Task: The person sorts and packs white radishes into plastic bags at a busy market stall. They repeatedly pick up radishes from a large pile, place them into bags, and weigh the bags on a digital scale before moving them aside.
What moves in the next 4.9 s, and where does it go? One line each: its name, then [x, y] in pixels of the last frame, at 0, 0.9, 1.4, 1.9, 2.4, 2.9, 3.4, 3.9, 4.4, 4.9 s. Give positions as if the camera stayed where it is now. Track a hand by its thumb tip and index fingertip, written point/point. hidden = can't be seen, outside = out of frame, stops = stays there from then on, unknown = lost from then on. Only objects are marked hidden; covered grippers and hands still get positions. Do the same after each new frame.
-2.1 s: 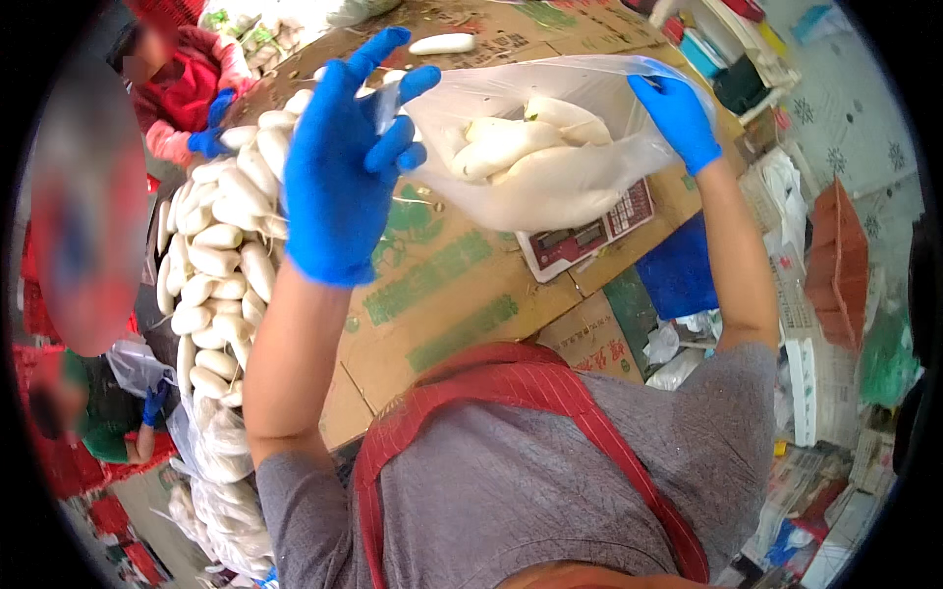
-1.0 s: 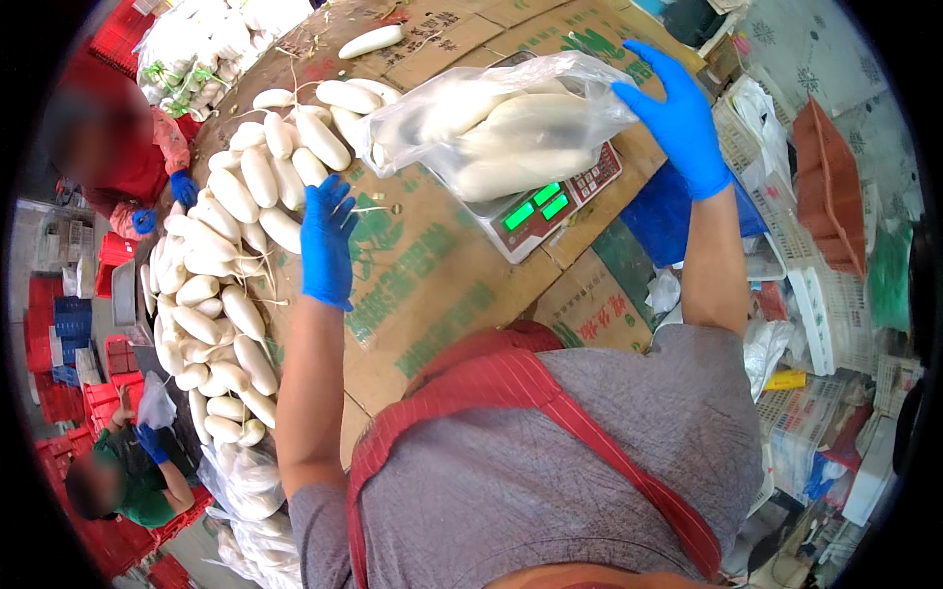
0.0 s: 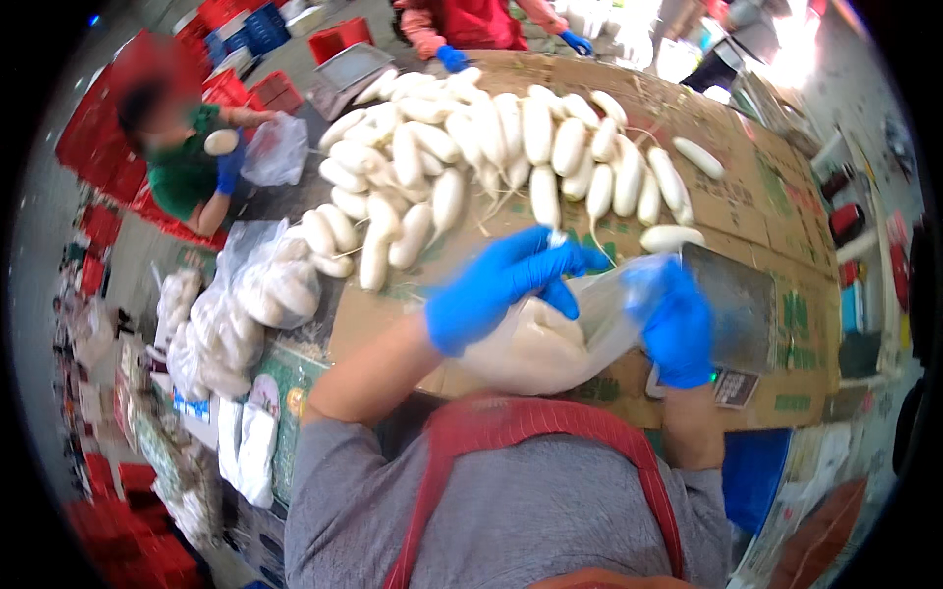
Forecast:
clear plastic bag of white radishes: [542, 336] [495, 336] [492, 325] [477, 342] [491, 333] [457, 343] [190, 321] [196, 358] [188, 354] [188, 354]
left hand: [565, 248]/[579, 262] [445, 280]/[447, 276] [423, 245]/[432, 241] [469, 308]/[480, 295] [445, 304]/[442, 281] [414, 319]/[427, 312] [145, 309]/[155, 304] [197, 379]/[180, 380] [291, 422]/[269, 420] [289, 425]/[266, 418]
right hand: [663, 276]/[645, 262] [511, 366]/[510, 365] [540, 382]/[532, 376] [515, 296]/[494, 289] [543, 353]/[544, 354] [456, 309]/[438, 298] [466, 317]/[458, 316] [470, 334]/[467, 332] [465, 369]/[465, 368] [470, 351]/[466, 352]

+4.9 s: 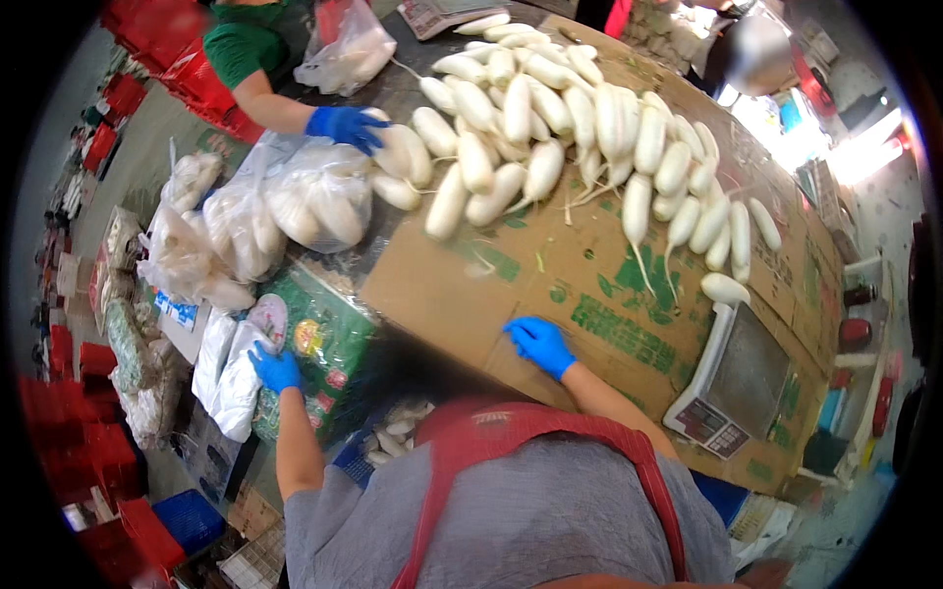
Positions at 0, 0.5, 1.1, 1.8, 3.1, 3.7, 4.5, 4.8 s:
left hand: [282, 355]/[257, 342] [483, 534]/[478, 533] [528, 585]/[529, 580] outside outside [263, 583]/[262, 576] [226, 588]/[227, 584] outside
right hand: [514, 331]/[507, 329] [499, 326]/[493, 324] [510, 292]/[504, 291] [345, 464]/[321, 460] [323, 412]/[317, 401] [289, 466]/[293, 462] [168, 494]/[170, 495] [155, 507]/[157, 507]

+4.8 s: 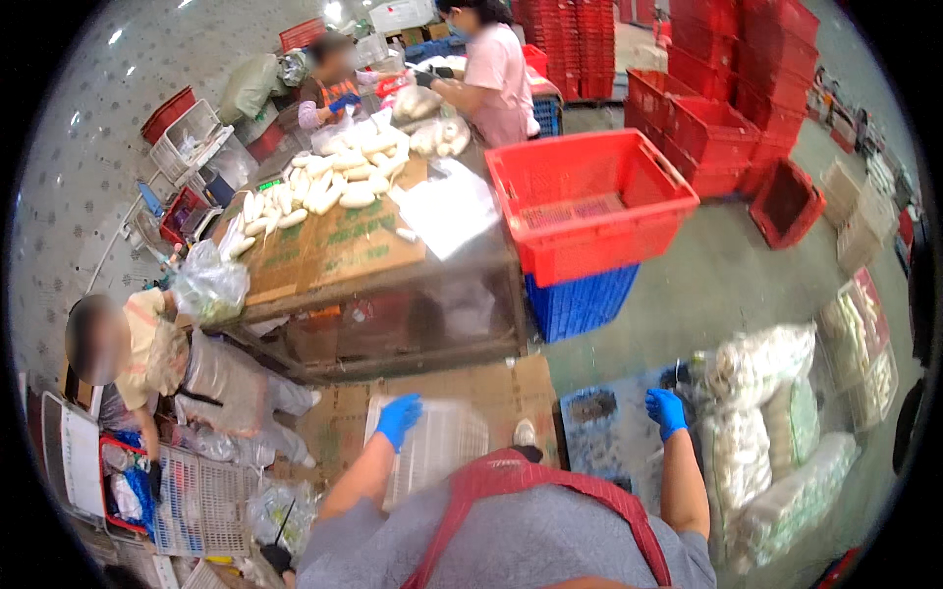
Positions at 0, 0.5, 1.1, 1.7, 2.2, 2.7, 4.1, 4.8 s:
long strip of printed labels: hidden hidden [351, 77] [351, 77] [351, 77] [317, 115] [356, 223] [463, 477]
left hand: [410, 398]/[417, 397] [376, 371]/[385, 367] [342, 275]/[350, 276] [307, 168]/[303, 178] [274, 140]/[265, 151] [299, 163]/[302, 161] [361, 241]/[345, 236] [632, 488]/[620, 502]
right hand: [652, 391]/[648, 391] [502, 183]/[495, 187] [437, 137]/[433, 142] [448, 172]/[445, 178] [466, 193]/[463, 198] [442, 208]/[441, 212] [374, 186]/[358, 219] [448, 481]/[453, 503]

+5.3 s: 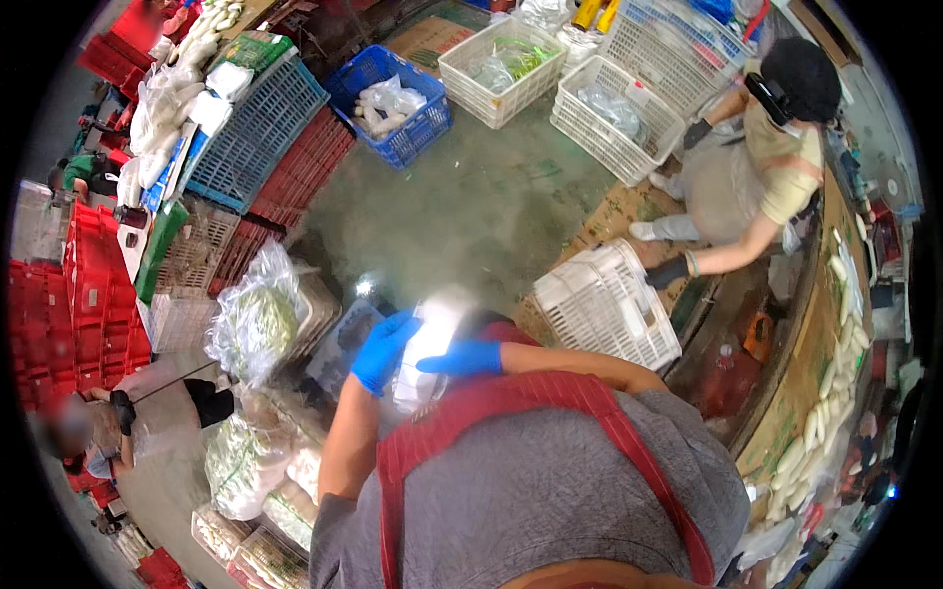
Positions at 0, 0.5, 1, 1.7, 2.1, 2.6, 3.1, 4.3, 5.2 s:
long strip of printed labels: [430, 346] [377, 138] [351, 36] outside outside outside outside outside outside
folded stack of white plastic bags: [228, 80] [228, 80] [228, 80] [228, 80] [228, 80] [228, 80] [224, 80] outside outside
left hand: [415, 322]/[427, 319] [361, 121]/[366, 116] [321, 39]/[331, 41] outside outside outside [245, 81]/[227, 93] outside outside
right hand: [422, 368]/[407, 349] [379, 155]/[392, 168] [375, 29]/[372, 39] outside outside outside outside outside outside

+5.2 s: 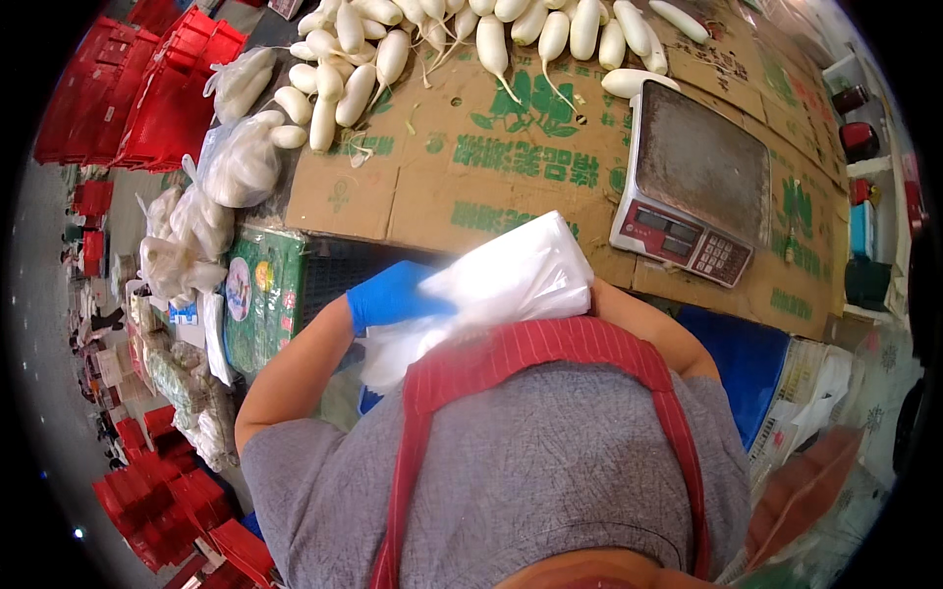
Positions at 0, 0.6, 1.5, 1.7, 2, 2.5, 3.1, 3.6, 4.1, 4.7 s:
long strip of printed labels: [514, 207] [554, 207] [608, 276] [538, 210] [540, 218] [559, 224] [471, 195] [423, 310] [423, 310] [416, 295]
folded stack of white plastic bags: [486, 294] [483, 269] [503, 178] [487, 184] stops
left hand: [450, 314]/[453, 294] [448, 290]/[457, 269] [467, 203]/[484, 160] [456, 220]/[471, 186] [450, 215]/[461, 185] [475, 204]/[469, 167] [443, 170]/[454, 168] [226, 313]/[210, 301] [446, 370]/[443, 372] [433, 312]/[420, 313]
right hand: [509, 277]/[485, 249] [546, 222]/[520, 195] [598, 271]/[580, 254] [537, 202]/[522, 206] [534, 184]/[520, 179] [552, 192]/[534, 184] [511, 216]/[505, 198] [524, 225]/[512, 222] [496, 311]/[488, 311] [544, 243]/[538, 245]

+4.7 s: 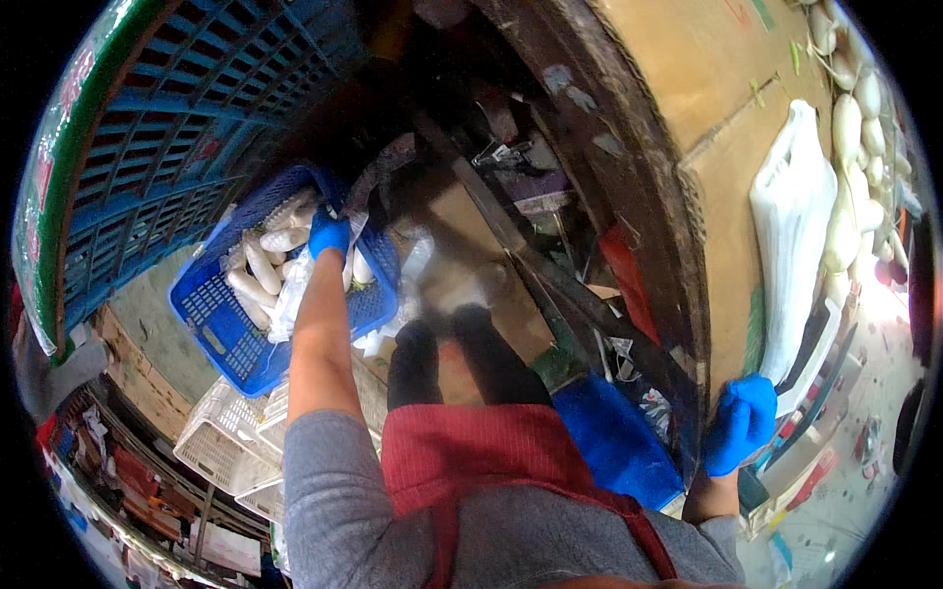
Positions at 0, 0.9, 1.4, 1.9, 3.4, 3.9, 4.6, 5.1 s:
long strip of printed labels: [368, 199] outside hidden hidden hidden hidden hidden hidden
left hand: [351, 215]/[330, 202] [159, 548]/[148, 512] unknown
right hand: [737, 397]/[730, 392] [701, 375]/[696, 367] [732, 460]/[736, 434] [810, 508]/[833, 473] [871, 405]/[902, 343] [807, 329]/[784, 310] [773, 290]/[773, 259] [781, 223]/[762, 220]

